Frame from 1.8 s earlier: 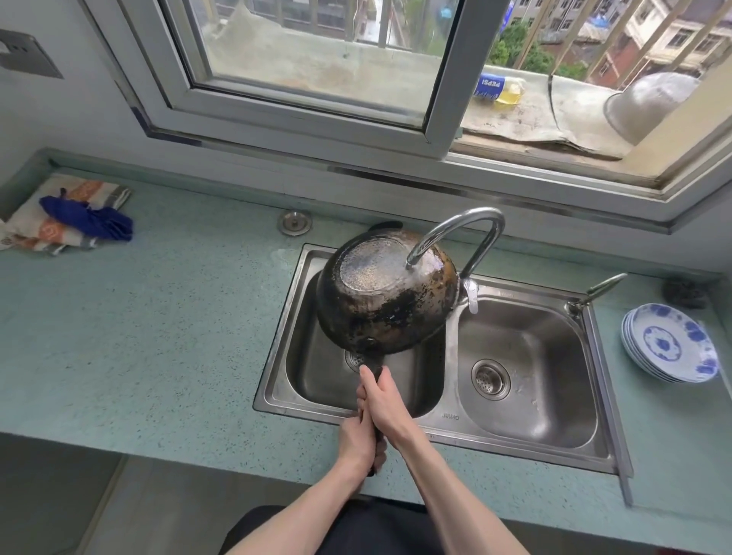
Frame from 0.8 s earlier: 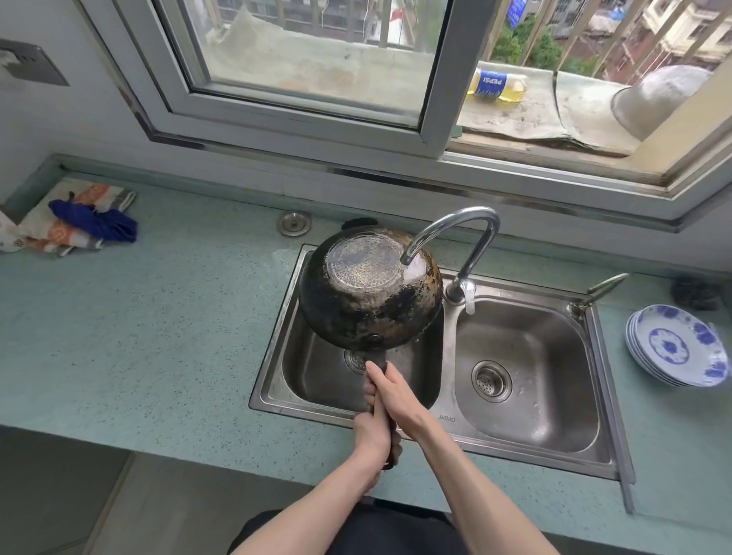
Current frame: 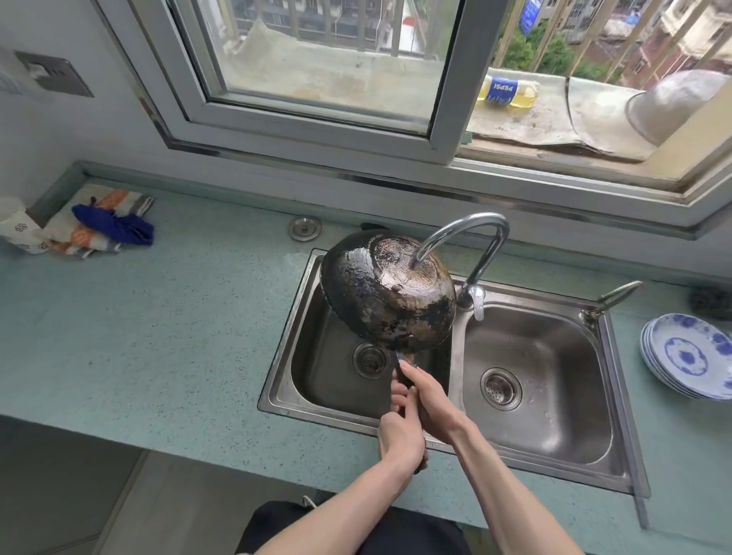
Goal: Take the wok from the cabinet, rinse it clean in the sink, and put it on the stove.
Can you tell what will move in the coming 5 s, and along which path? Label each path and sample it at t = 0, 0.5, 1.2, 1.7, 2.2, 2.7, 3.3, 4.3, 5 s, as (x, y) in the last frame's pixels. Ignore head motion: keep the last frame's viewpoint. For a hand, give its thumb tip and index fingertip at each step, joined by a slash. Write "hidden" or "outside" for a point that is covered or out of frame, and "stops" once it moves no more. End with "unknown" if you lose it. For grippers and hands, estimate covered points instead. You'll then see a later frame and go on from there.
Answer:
black wok with long handle: (388, 291) (383, 298) (372, 300) (369, 301) (365, 311) (331, 305) (329, 285) (351, 304) (362, 312)
left hand: (411, 387)/(421, 431) (389, 410)/(403, 441) (363, 406)/(378, 443) (368, 419)/(370, 446) (361, 429)/(352, 454) (343, 433)/(349, 459) (292, 408)/(306, 434) (352, 423)/(352, 437) (357, 413)/(369, 430)
right hand: (398, 362)/(396, 377) (375, 374)/(380, 384) (352, 378)/(357, 389) (348, 376)/(353, 392) (337, 378)/(345, 398) (327, 396)/(337, 401) (304, 368)/(300, 388) (330, 361)/(325, 384) (341, 372)/(338, 386)

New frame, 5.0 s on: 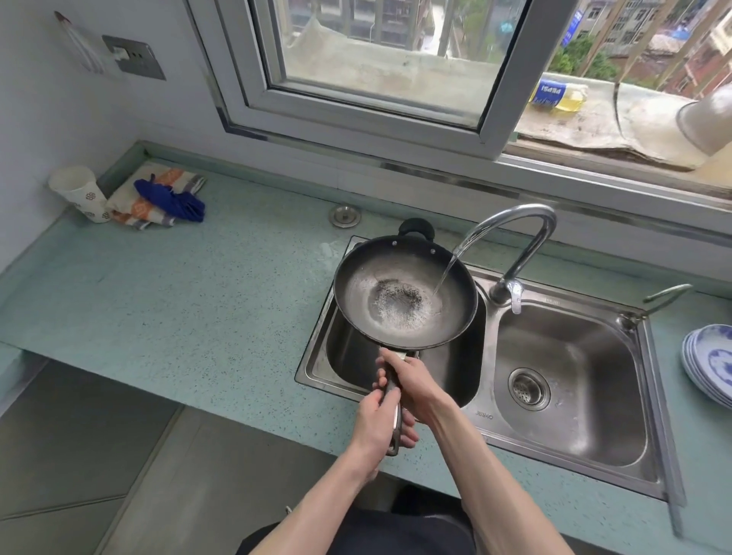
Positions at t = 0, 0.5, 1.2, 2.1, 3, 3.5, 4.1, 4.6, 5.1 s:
black wok with long handle: (405, 293) (403, 299) (402, 299) (385, 299) (377, 293) (388, 300) (381, 305) (311, 319) (0, 507)
left hand: (396, 387)/(406, 405) (395, 393)/(400, 415) (391, 395)/(398, 414) (372, 402)/(380, 436) (358, 427)/(343, 432) (357, 449)/(344, 443) (371, 425)/(376, 454) (358, 447)/(388, 479) outside
right hand: (380, 350)/(376, 363) (502, 320)/(514, 303) (482, 330)/(494, 331) (368, 371)/(366, 381) (343, 367)/(337, 374) (354, 365)/(346, 380) (358, 386)/(354, 399) (325, 417)/(338, 428) outside

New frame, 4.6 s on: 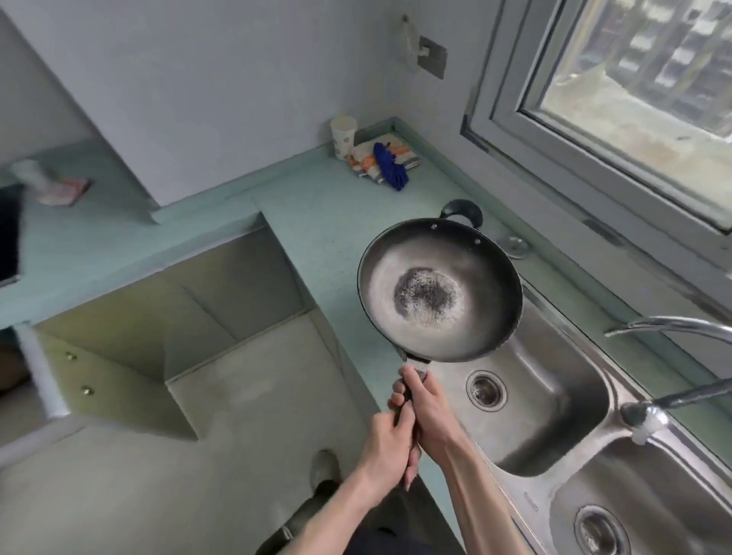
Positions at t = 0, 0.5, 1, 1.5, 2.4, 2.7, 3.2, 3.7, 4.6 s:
black wok with long handle: (439, 291) (254, 262) (4, 307) outside outside outside outside outside outside
left hand: (411, 402)/(416, 442) (247, 400)/(269, 430) (11, 437)/(55, 448) outside outside outside outside outside outside
right hand: (400, 366)/(404, 381) (237, 360)/(233, 380) outside outside outside outside outside outside outside

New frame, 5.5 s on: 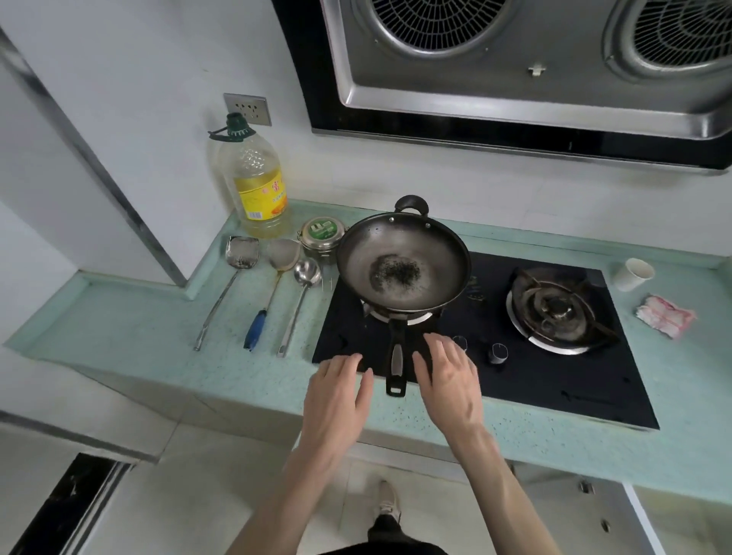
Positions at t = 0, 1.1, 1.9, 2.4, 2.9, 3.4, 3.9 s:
white-edged cabinet door: (299, 485) (299, 485) (316, 486) (350, 463) (352, 459) (356, 458) (381, 453)
white-edged cabinet door: (589, 511) (589, 511) (589, 511) (589, 511) outside (554, 536) (526, 477)
left hand: (367, 372)/(359, 357) (275, 523)/(270, 499) (293, 543)/(291, 544) (396, 509)/(391, 517) (408, 502)/(397, 503) (419, 502)/(409, 504) (433, 462)/(429, 470)
right hand: (419, 356)/(428, 342) (368, 550)/(398, 505) outside outside outside outside (514, 480)/(506, 480)

